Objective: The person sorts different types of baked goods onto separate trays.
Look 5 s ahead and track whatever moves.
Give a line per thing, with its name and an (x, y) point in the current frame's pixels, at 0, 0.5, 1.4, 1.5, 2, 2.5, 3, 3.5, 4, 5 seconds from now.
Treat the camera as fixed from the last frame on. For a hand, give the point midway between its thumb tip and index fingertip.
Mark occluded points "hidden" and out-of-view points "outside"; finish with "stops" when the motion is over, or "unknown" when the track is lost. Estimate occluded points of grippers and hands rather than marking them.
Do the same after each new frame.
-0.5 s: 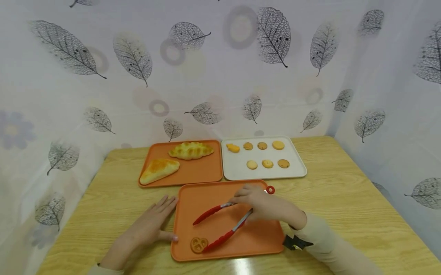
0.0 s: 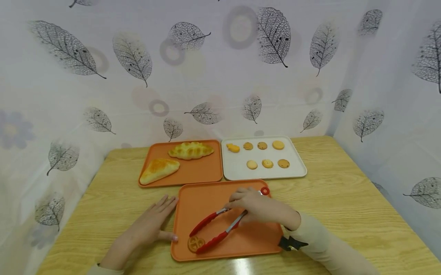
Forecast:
red-tipped metal tongs: (226, 220) (231, 213) (258, 174) (261, 171) (263, 165) (265, 163) (265, 164) (278, 164) (308, 173) (345, 188)
brown pretzel-shaped cookie: (196, 244) (202, 235) (224, 183) (226, 178) (234, 166) (236, 163) stops
right hand: (230, 219) (236, 212) (262, 175) (265, 173) (267, 166) (267, 165) (268, 165) (282, 166) (311, 176) (348, 191)

